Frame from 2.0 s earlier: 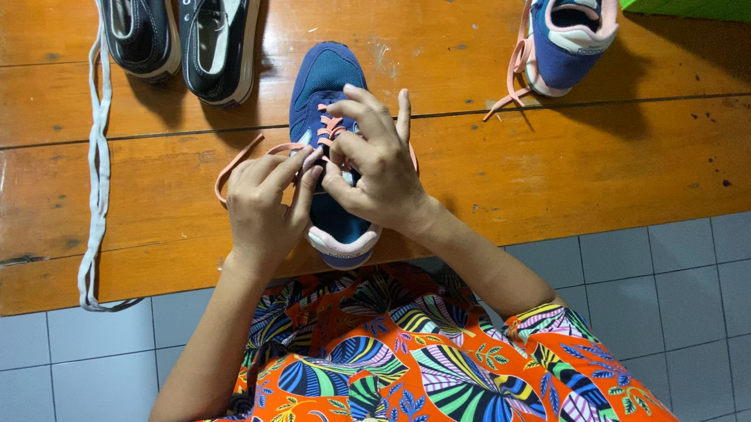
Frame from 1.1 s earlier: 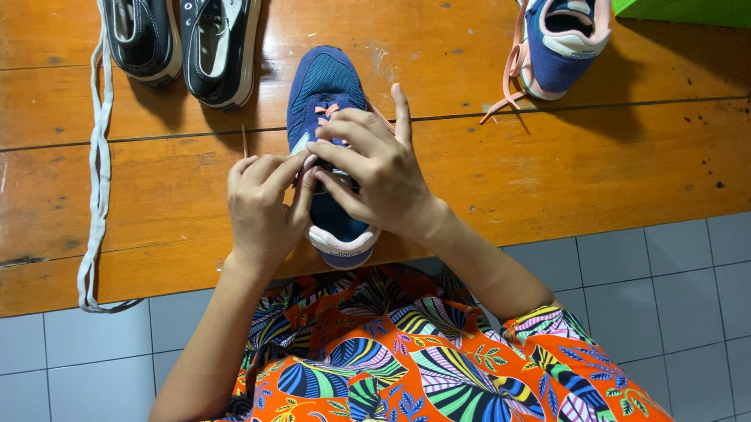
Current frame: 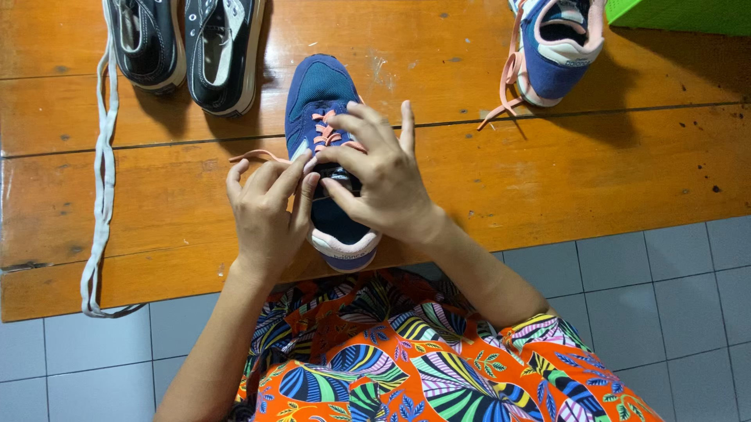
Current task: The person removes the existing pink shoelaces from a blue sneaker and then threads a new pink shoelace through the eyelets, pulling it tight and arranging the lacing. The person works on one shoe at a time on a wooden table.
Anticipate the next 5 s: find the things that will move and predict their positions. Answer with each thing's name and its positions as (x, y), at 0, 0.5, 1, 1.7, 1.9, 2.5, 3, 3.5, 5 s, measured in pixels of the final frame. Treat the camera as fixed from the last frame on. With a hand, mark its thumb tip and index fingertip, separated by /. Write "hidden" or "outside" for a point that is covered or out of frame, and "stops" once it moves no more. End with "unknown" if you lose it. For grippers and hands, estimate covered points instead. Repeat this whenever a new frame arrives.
left hand: (314, 176)/(311, 154) (316, 176)/(310, 152) (318, 178)/(312, 155) (318, 179)/(313, 155) (318, 180)/(312, 156) (345, 175)/(345, 143) (351, 151)/(340, 151) (294, 127)/(310, 127) (305, 146)/(289, 116)
right hand: (327, 183)/(325, 163) (349, 154)/(357, 152) (359, 153)/(370, 124) (337, 165)/(344, 161) (375, 140)/(382, 141) (348, 187)/(364, 163) (353, 170)/(357, 157) (360, 166)/(362, 158) (359, 168)/(363, 162)

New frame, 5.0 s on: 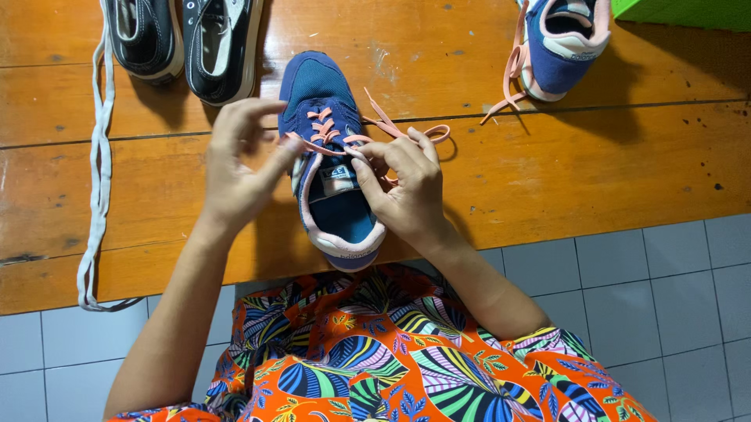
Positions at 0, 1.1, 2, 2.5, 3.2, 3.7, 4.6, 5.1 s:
left hand: (302, 139)/(286, 109) (271, 147)/(271, 152) (338, 167)/(327, 167) (297, 161)/(274, 133) (348, 165)/(336, 165) (271, 171)/(260, 175) (324, 170)/(318, 171) (239, 152)/(224, 132)
right hand: (357, 163)/(361, 156) (357, 165)/(358, 155) (355, 166)/(356, 152) (356, 163)/(358, 152) (356, 165)/(356, 149) (354, 165)/(356, 150) (353, 167)/(353, 150) (348, 170)/(351, 143)

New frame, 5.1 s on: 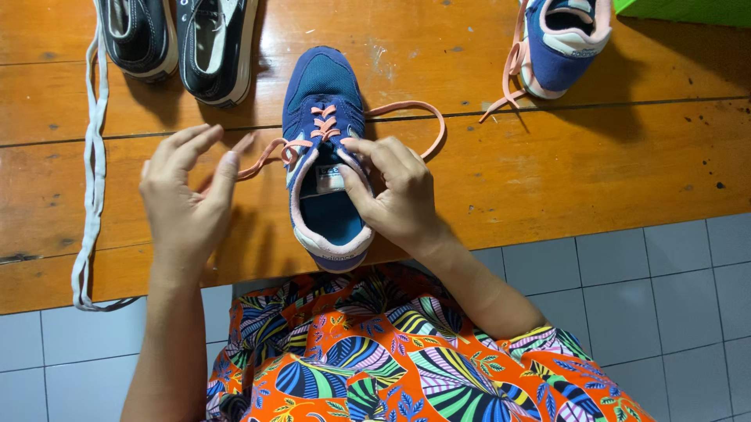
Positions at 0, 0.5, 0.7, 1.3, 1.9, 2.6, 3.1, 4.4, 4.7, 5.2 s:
left hand: (234, 153)/(219, 133) (314, 176)/(297, 139) (307, 163)/(298, 134) (299, 157)/(294, 137) (303, 163)/(300, 146) (304, 165)/(301, 144) (309, 171)/(290, 137) (317, 171)/(260, 109) (314, 174)/(259, 118) (314, 170)/(269, 125)
right hand: (344, 170)/(347, 143) (323, 152)/(324, 134) (319, 145)/(326, 140) (340, 124)/(348, 128) (312, 155)/(309, 142) (351, 130)/(356, 132) (367, 123)/(370, 100) (390, 112)/(387, 119) (363, 132)/(369, 102) (325, 164)/(320, 141)

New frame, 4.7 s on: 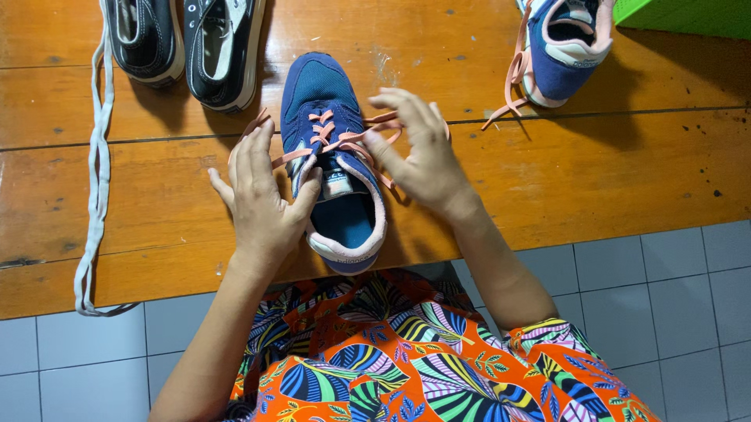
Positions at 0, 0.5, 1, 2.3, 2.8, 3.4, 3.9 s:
right hand: (370, 136)/(375, 106) (332, 167)/(326, 145) (335, 147)/(344, 148) (325, 150)/(332, 147) (393, 129)/(396, 130) (331, 155)/(335, 149) (338, 145)/(347, 147)

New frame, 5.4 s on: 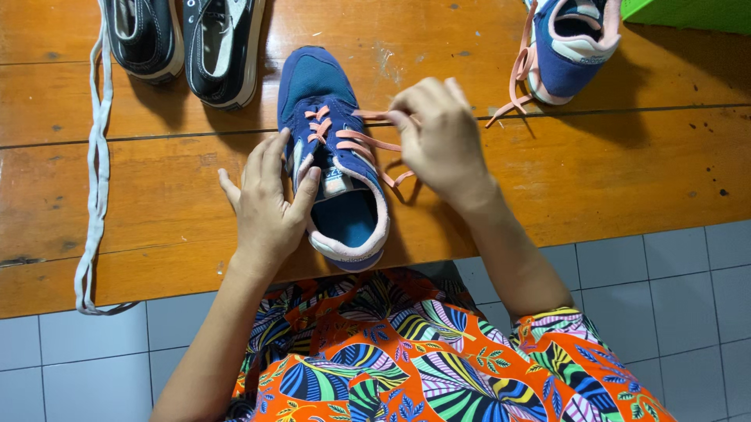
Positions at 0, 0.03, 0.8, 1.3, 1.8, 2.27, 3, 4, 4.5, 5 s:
left hand: (321, 167)/(287, 126) (321, 168)/(287, 123) (333, 151)/(327, 155) (333, 136)/(324, 139) (286, 112)/(289, 115) (332, 149)/(338, 126) (345, 152)/(334, 154) (348, 174)/(338, 134) (342, 149)/(335, 151) (303, 146)/(301, 150)
right hand: (390, 113)/(395, 113) (395, 112)/(400, 109) (355, 165)/(364, 154) (367, 152)/(368, 145) (373, 151)/(371, 147) (365, 155)/(366, 144) (367, 157)/(369, 148) stops

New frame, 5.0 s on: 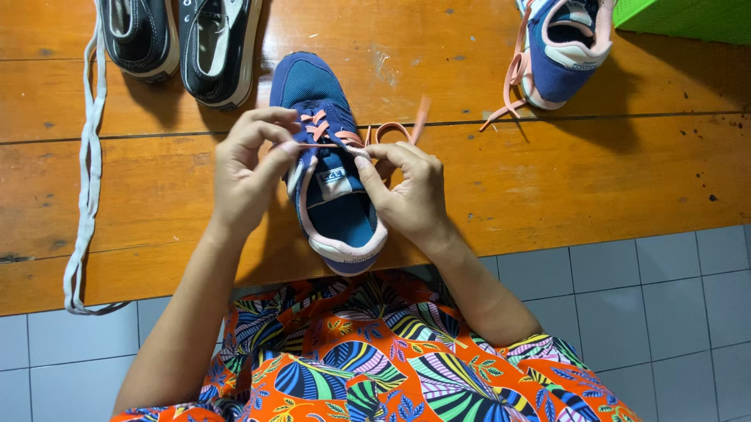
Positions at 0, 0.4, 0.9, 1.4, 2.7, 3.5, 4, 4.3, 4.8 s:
left hand: (296, 147)/(293, 151) (261, 143)/(260, 135) (333, 144)/(328, 151) (307, 151)/(298, 150) (334, 152)/(329, 152) (239, 148)/(238, 151) (215, 131)/(181, 104) (325, 188)/(287, 139) (305, 168)/(298, 153)
right hand: (360, 158)/(361, 152) (360, 159)/(361, 151) (359, 161)/(360, 153) (359, 161)/(360, 155) (359, 161)/(360, 155) (360, 161)/(361, 155) (350, 164)/(355, 154) (344, 123)/(342, 120) (318, 135)/(318, 127)

